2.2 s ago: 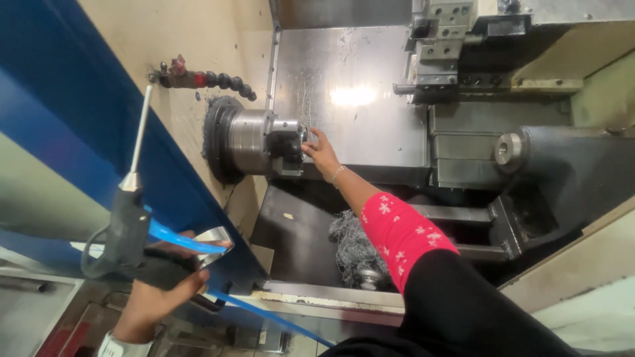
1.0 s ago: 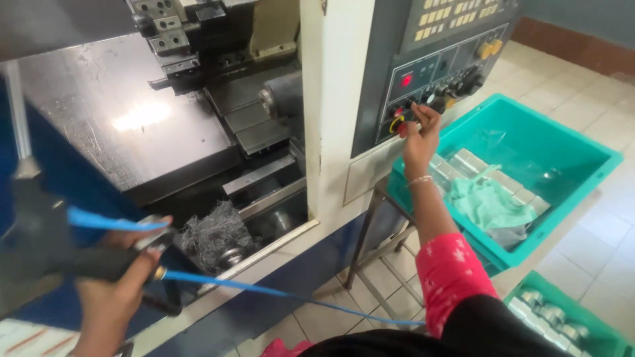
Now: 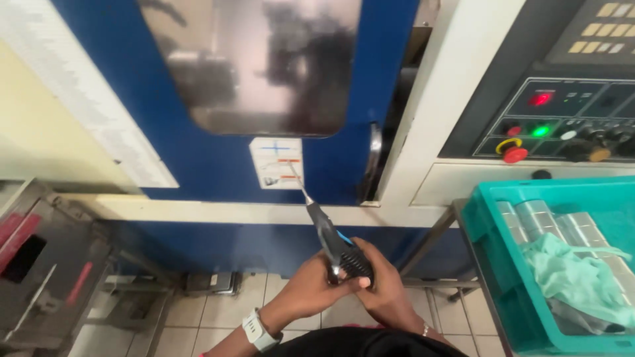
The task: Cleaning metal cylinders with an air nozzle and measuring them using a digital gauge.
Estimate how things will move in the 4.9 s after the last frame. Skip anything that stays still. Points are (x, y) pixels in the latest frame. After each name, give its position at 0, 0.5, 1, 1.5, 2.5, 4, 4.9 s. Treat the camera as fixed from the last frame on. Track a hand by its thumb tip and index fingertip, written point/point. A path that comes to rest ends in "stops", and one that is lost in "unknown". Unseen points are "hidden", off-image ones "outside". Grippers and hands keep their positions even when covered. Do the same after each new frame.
black air gun with blue hose: (335, 243) (349, 265) (355, 260) (354, 237) (351, 240) (369, 253) (502, 214)
short hollow metal cylinder: (300, 181) (268, 215) (269, 210) (267, 208) (257, 208) (268, 217) (264, 279)
left hand: (365, 284)/(355, 264) (274, 208)/(274, 188) (265, 207)/(270, 186) (262, 206)/(267, 183) (254, 209)/(260, 189) (266, 210)/(274, 201) (259, 291)/(265, 257)
right hand: (348, 276)/(356, 238) (368, 296)/(373, 297) (372, 287)/(390, 305) (359, 273)/(376, 287) (357, 280)/(375, 294) (372, 282)/(389, 303) (474, 236)/(522, 245)

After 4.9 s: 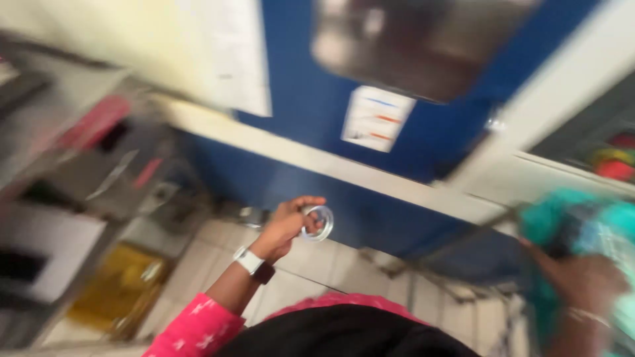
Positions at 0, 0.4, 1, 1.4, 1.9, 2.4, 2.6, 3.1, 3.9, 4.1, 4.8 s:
short hollow metal cylinder: (316, 222) (129, 217) outside outside outside outside outside outside outside outside outside
left hand: (311, 231)/(321, 203) (124, 229)/(121, 194) outside outside outside outside outside outside outside outside outside
right hand: (528, 249)/(576, 273) (285, 194)/(295, 166) outside outside outside outside outside outside outside outside outside

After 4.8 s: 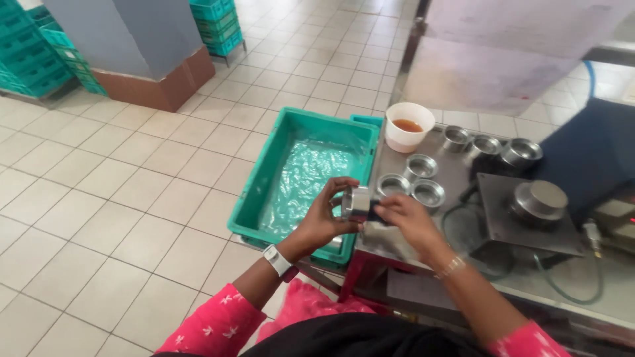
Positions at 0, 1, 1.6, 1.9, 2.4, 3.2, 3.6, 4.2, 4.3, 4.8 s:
short hollow metal cylinder: (357, 203) (293, 200) hidden hidden hidden hidden hidden hidden hidden hidden
short hollow metal cylinder: (393, 187) (393, 187) (377, 186) (371, 184) (295, 189) hidden hidden hidden hidden hidden
short hollow metal cylinder: (427, 195) (427, 195) (427, 195) (427, 195) (413, 197) (382, 185) (356, 185) (271, 222) hidden hidden
short hollow metal cylinder: (421, 168) (421, 168) (421, 168) (421, 168) (421, 168) (421, 168) (421, 168) (420, 168) (414, 167) (386, 185)
small dark blue cloth: (375, 210) (397, 178) (396, 187) (383, 184) (417, 176) (368, 175) (387, 169) (413, 161) (417, 160) (401, 190)
left hand: (361, 226)/(354, 184) (306, 200)/(292, 189) (371, 217)/(379, 159) (378, 209)/(374, 160) (307, 192)/(293, 174) (394, 198)/(383, 152) (363, 177)/(359, 177) (277, 213)/(271, 218) (278, 211)/(274, 213) (395, 204)/(384, 160)
right hand: (379, 213)/(380, 208) (399, 181)/(401, 162) (390, 177)/(395, 166) (384, 174)/(385, 161) (419, 190)/(421, 167) (401, 178)/(401, 162) (374, 185)/(371, 164) (406, 174)/(409, 155) (413, 170)/(417, 153) (401, 182)/(400, 166)

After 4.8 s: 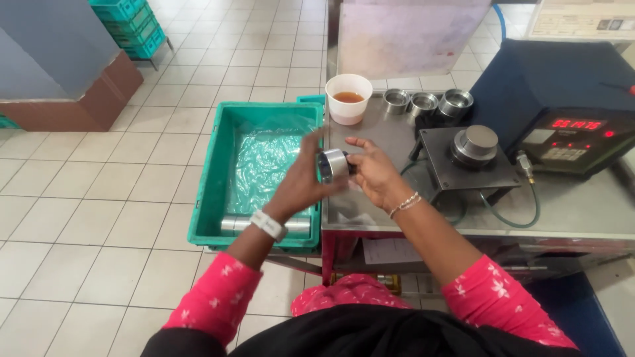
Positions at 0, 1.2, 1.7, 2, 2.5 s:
small dark blue cloth: (351, 166) (349, 214) hidden hidden hidden
left hand: (345, 182)/(326, 140) (223, 232)/(221, 227) outside unknown
right hand: (348, 158)/(345, 142) (385, 245)/(380, 231) outside unknown

